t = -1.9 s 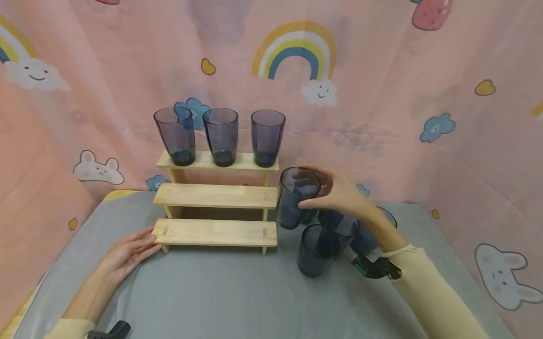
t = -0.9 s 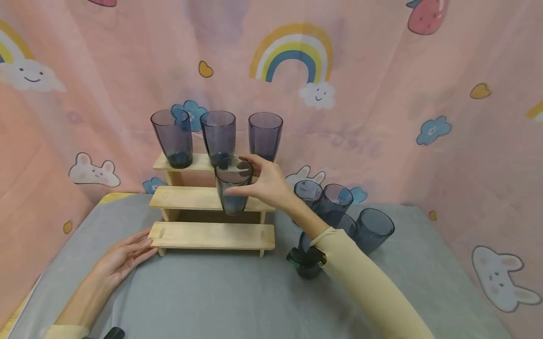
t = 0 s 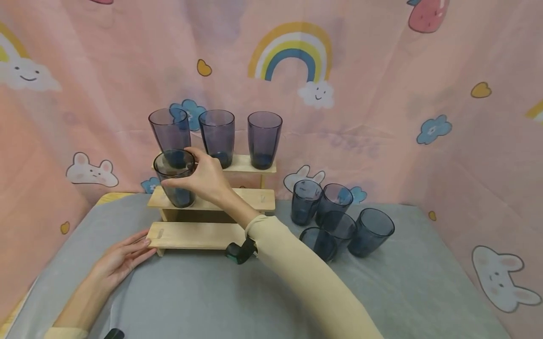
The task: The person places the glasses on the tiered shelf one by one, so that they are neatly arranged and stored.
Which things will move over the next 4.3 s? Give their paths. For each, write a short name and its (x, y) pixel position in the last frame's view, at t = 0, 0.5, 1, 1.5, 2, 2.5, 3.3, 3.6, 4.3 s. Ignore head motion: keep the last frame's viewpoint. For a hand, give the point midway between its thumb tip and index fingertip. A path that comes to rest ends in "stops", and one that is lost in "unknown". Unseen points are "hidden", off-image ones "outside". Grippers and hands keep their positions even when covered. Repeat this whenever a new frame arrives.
right hand: (184, 164) (177, 162) (180, 162) (209, 160) (258, 179) (319, 196) (385, 212) (382, 222) (381, 223)

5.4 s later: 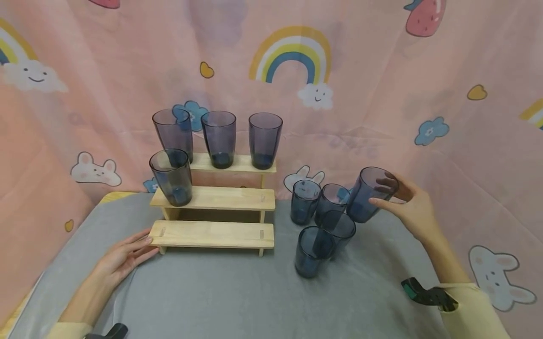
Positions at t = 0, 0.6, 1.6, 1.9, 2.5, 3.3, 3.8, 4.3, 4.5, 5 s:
smoky gray glass: (372, 194) (352, 180) (294, 171) (276, 171) (246, 172) (221, 177) stops
right hand: (382, 185) (365, 172) (305, 161) (288, 161) (259, 160) (231, 165) (229, 165) (248, 167) (259, 175) (303, 194)

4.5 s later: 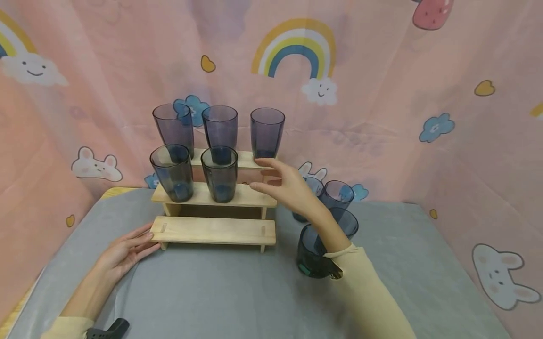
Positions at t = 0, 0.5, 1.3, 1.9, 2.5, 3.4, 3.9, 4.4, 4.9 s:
smoky gray glass: (341, 226) (341, 226) (341, 226) (339, 229) (341, 230) (346, 208) (324, 188) (301, 177) (277, 173)
right hand: (261, 172) (305, 191) (355, 210) (346, 221) (349, 222) (356, 198) (333, 177) (311, 167) (285, 162)

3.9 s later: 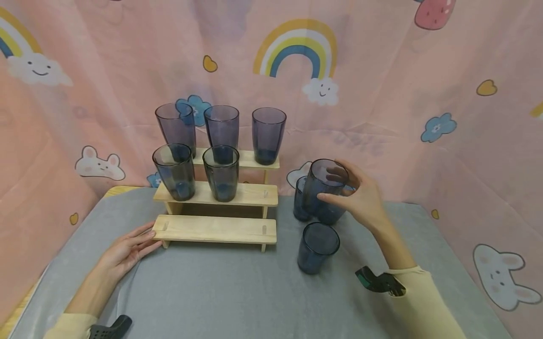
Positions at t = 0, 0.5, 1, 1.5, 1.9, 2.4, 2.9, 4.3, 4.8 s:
smoky gray glass: (324, 187) (302, 176) (278, 172) (268, 174) stops
right hand: (334, 176) (312, 166) (286, 162) (277, 162) (280, 162) (302, 181) (323, 205) (328, 239) (324, 233)

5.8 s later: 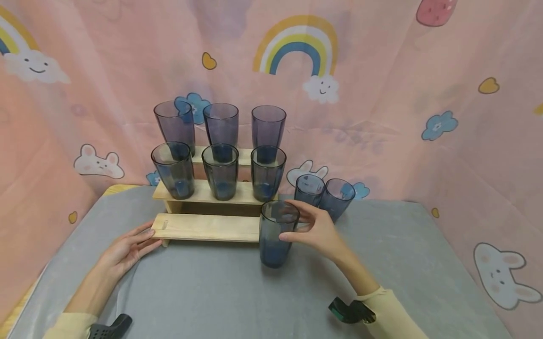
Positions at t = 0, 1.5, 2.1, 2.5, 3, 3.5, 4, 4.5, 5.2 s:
blue glass: (277, 234) (179, 213) (160, 214) (163, 214) stops
right hand: (290, 216) (192, 204) (172, 205) (174, 204) (177, 204) (195, 208) (261, 207) (316, 198) (349, 189)

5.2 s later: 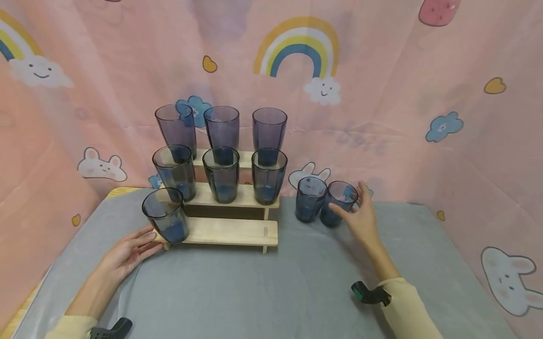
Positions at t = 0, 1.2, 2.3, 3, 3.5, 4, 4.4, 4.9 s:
blue glass: (338, 203) (338, 208) (299, 209) (264, 213) (237, 215) (222, 219) stops
right hand: (352, 191) (351, 196) (310, 196) (276, 200) (250, 204) (234, 207) stops

